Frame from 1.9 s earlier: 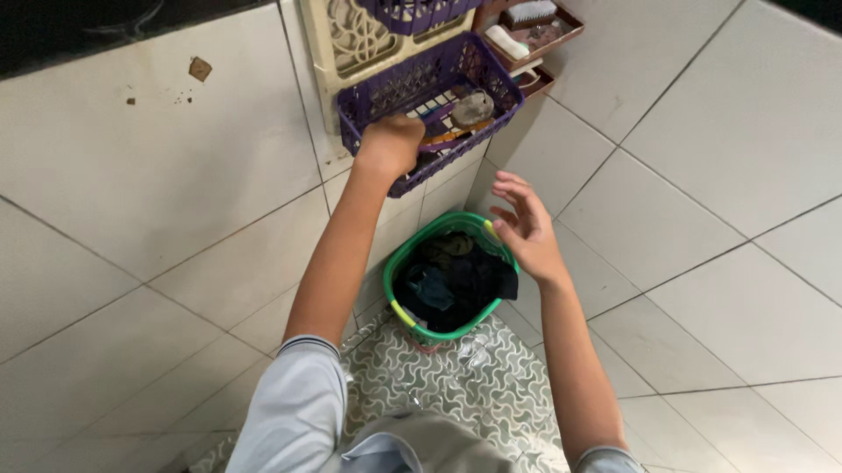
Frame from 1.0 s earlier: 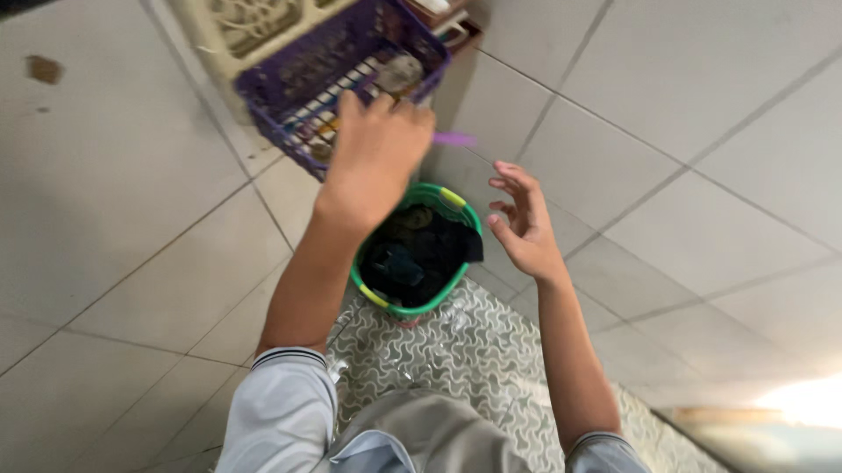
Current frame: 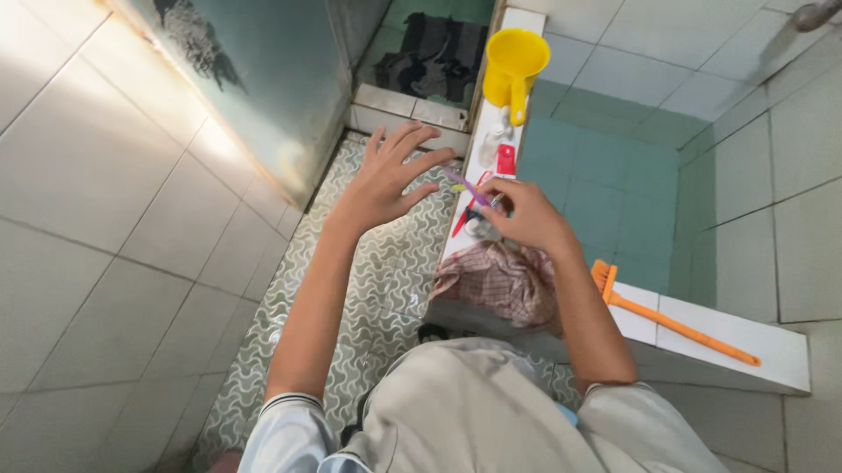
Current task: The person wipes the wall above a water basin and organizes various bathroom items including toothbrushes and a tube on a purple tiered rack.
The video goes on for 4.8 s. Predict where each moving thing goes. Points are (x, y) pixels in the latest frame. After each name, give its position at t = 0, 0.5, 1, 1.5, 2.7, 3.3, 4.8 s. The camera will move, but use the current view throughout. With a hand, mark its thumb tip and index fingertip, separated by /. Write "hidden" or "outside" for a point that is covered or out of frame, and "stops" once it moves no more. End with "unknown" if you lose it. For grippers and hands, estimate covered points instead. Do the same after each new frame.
light purple toothbrush: (474, 192) (541, 132) (506, 144) (501, 150) hidden hidden hidden
left hand: (433, 191)/(449, 156) (474, 151)/(479, 120) (489, 148)/(484, 128) (484, 152)/(477, 129) (179, 466)/(116, 460) outside unknown
right hand: (483, 212)/(482, 198) (535, 149)/(543, 141) (510, 145)/(513, 132) (506, 149)/(508, 136) (347, 280)/(338, 269) outside outside

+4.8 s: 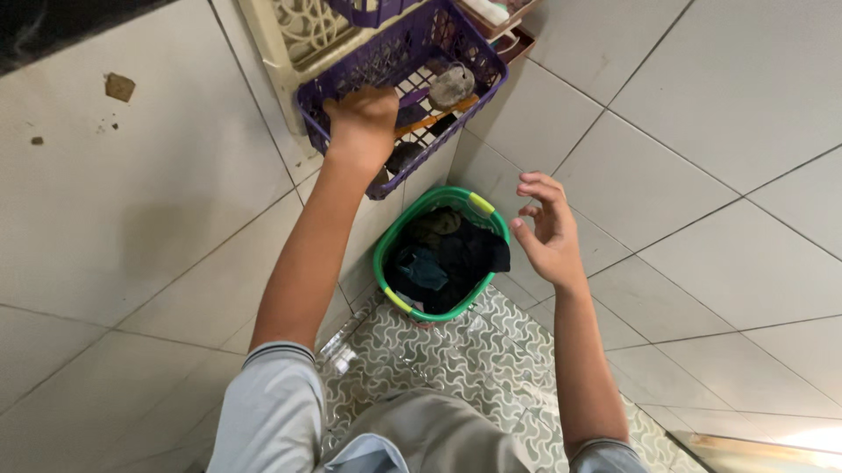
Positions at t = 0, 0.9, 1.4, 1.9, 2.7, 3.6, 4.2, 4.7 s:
purple toothbrush: (405, 100) (673, 355) outside outside outside outside outside outside
left hand: (376, 123)/(381, 115) (664, 328)/(665, 334) outside outside outside outside outside outside
right hand: (513, 223)/(523, 190) (669, 368)/(677, 347) outside outside outside outside outside outside

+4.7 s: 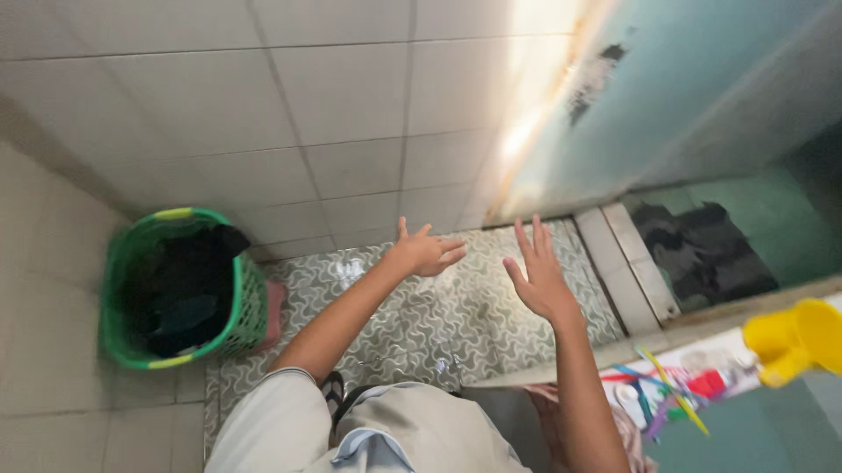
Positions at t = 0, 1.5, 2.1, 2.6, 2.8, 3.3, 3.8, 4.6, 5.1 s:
orange toothbrush: hidden outside outside (330, 238) (452, 252) (655, 376) (701, 411) (723, 419) (702, 391)
left hand: (462, 253)/(464, 237) outside outside (278, 259)/(288, 253) (425, 278)/(432, 271) (615, 384)/(624, 371) (676, 402)/(684, 395) (701, 409)/(718, 404) (648, 457)/outside
right hand: (505, 262)/(520, 221) outside outside (323, 288)/(342, 245) (411, 299)/(447, 261) (607, 402)/(647, 377) (667, 459)/(691, 436) outside/(703, 472) outside

